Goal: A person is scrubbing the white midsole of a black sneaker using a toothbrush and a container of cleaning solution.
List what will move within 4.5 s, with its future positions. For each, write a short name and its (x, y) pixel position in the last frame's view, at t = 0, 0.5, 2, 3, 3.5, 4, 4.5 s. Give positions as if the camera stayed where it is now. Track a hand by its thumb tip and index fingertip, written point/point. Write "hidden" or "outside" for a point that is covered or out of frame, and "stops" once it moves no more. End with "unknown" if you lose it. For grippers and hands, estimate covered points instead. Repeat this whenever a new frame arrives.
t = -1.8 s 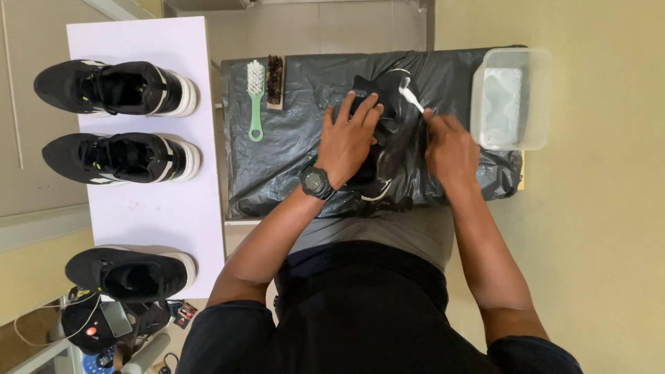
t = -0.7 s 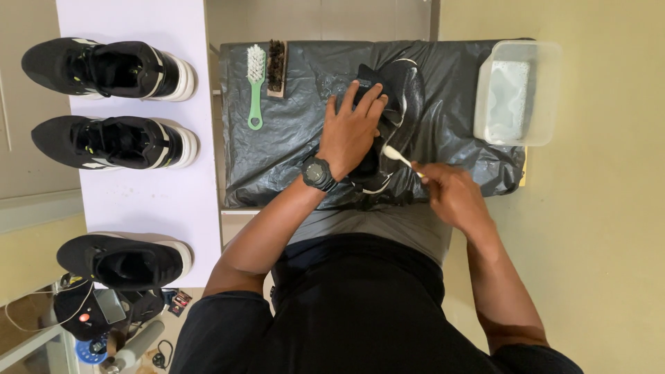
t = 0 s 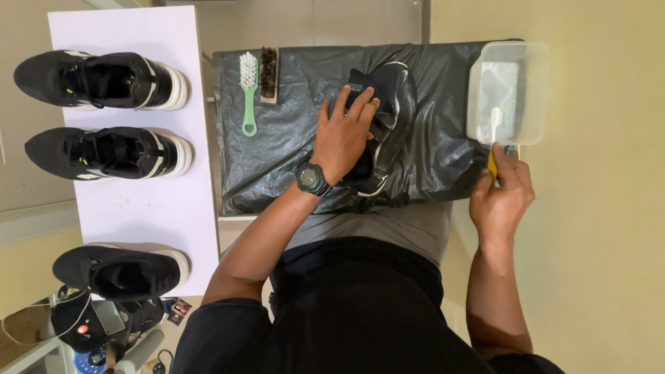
black strapped sneaker with white midsole: (380, 129) (381, 129) (373, 123) (365, 120) stops
white and yellow toothbrush: (494, 154) (468, 154) (381, 197) (406, 155) (370, 196) (414, 143) (369, 188)
left hand: (375, 124)/(375, 99) (378, 131)/(379, 99) (324, 167)/(329, 150) (343, 174)/(322, 139) stops
right hand: (489, 173)/(496, 148) (466, 170)/(468, 146) (383, 202)/(373, 184) (405, 162)/(397, 141) (373, 199)/(355, 183) (416, 147)/(406, 126) (371, 192)/(353, 177)

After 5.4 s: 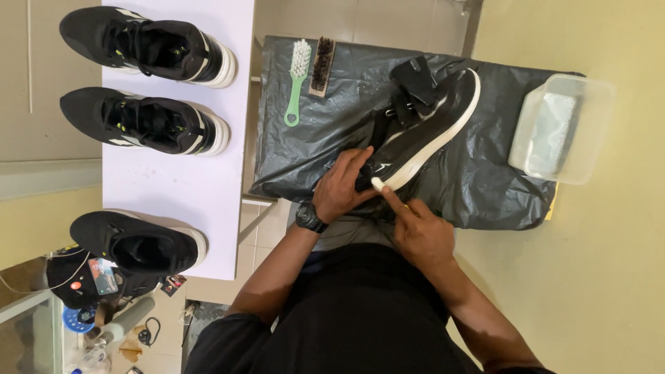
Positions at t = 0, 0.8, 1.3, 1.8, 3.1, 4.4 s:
white and yellow toothbrush: (402, 209) (400, 200) (406, 194) (466, 145) (479, 125) (492, 92)
left hand: (384, 185)/(373, 147) (382, 186)/(369, 145) (382, 186)/(368, 144) (381, 186)/(372, 145) (382, 186)/(384, 158) (381, 186)/(381, 160)
right hand: (403, 213)/(383, 192) (401, 201)/(383, 179) (406, 195)/(387, 174) (464, 151)/(453, 123) (483, 134)/(465, 104) (488, 105)/(474, 87)

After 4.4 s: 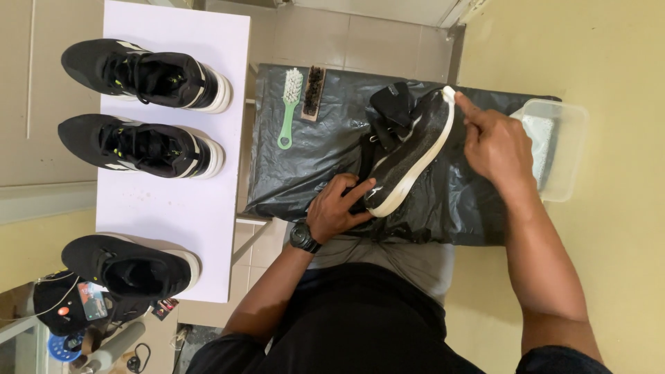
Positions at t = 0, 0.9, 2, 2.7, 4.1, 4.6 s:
white and yellow toothbrush: (475, 116) (473, 140) (448, 170) (471, 137) (424, 185) (389, 222)
left hand: (373, 206)/(372, 181) (371, 206)/(375, 184) (376, 207)/(376, 182) (376, 208)/(375, 183) (379, 207)/(362, 175) (376, 203)/(355, 172)
right hand: (471, 128)/(458, 111) (476, 145)/(453, 123) (451, 179)/(423, 163) (464, 137)/(460, 146) (425, 194)/(396, 170) (389, 237)/(368, 206)

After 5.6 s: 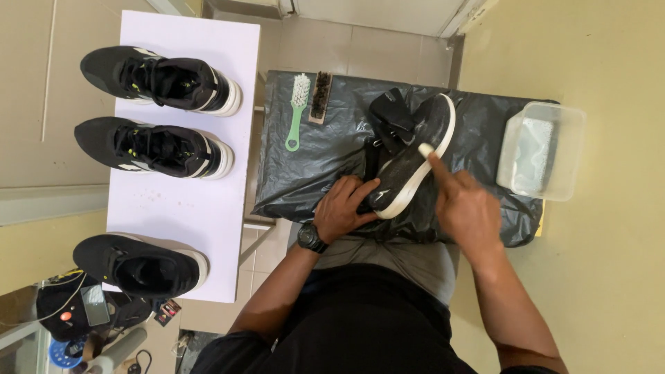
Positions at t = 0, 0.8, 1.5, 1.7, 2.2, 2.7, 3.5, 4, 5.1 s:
white and yellow toothbrush: (446, 179) (434, 203) (447, 178) (418, 212) (458, 174) (468, 118) (462, 164) (473, 110) (449, 172)
right hand: (443, 186)/(426, 159) (434, 209)/(412, 188) (445, 186)/(426, 162) (415, 222)/(396, 199) (456, 181)/(434, 157) (467, 128)/(452, 115) (458, 175)/(438, 152) (476, 110)/(446, 97) (451, 184)/(425, 169)

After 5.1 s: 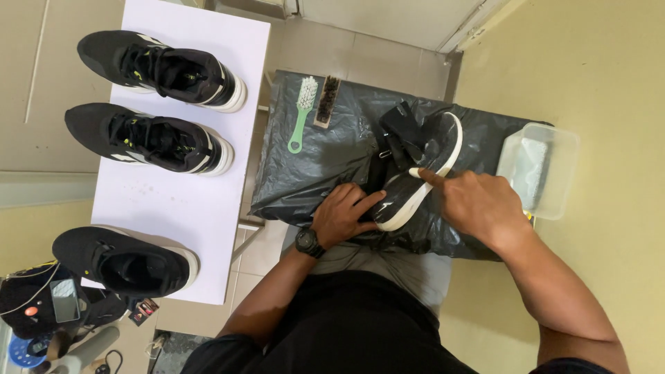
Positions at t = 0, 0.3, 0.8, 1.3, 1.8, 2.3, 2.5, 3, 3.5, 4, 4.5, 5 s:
black strapped sneaker with white midsole: (415, 169) (415, 169) (414, 169) (421, 175) (422, 182) (422, 183) (419, 185) (411, 187) stops
white and yellow toothbrush: (452, 187) (472, 161) (473, 154) (442, 214) (431, 230) (428, 219) (429, 218) (453, 189) (441, 191) (448, 187) (444, 185) (441, 191)
left hand: (384, 225)/(383, 193) (385, 225)/(384, 192) (383, 223)/(382, 193) (376, 213)/(389, 190) (377, 219)/(390, 209) (415, 192)/(424, 169) (406, 188)/(423, 160) (396, 196)/(424, 161) (399, 193)/(414, 150) stops
right hand: (454, 199)/(428, 182) (473, 164)/(474, 178) (481, 156)/(444, 136) (440, 222)/(424, 199) (433, 235)/(428, 221) (431, 232)/(427, 220) (431, 232)/(424, 218) (457, 205)/(449, 191) (446, 209)/(439, 195) (449, 203)/(442, 190) (447, 201)/(439, 186) (443, 208)/(436, 193)

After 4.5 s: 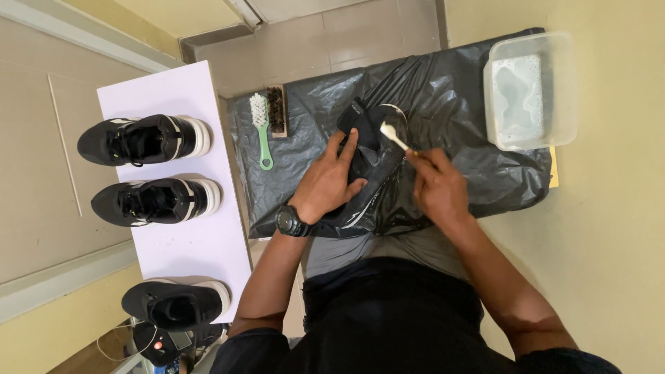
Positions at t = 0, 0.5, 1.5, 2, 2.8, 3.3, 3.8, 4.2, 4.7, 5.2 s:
white and yellow toothbrush: (410, 152) (409, 160) (421, 139) (404, 177) (424, 131) (406, 165) (421, 129) (415, 169) (407, 189) (422, 125)
left hand: (362, 183)/(354, 132) (360, 185)/(354, 131) (362, 188)/(354, 132) (363, 187)/(354, 133) (362, 189)/(352, 133) (362, 190)/(353, 133) (362, 190)/(353, 133) (360, 181)/(353, 133) (356, 163)/(354, 134) (361, 157)/(358, 132)
right hand: (420, 167)/(405, 156) (418, 176)/(405, 163) (426, 151)/(417, 142) (411, 189)/(401, 180) (437, 146)/(422, 140) (415, 178)/(404, 170) (433, 145)/(420, 136) (427, 186)/(414, 175) (421, 202)/(405, 195) (441, 139)/(424, 126)

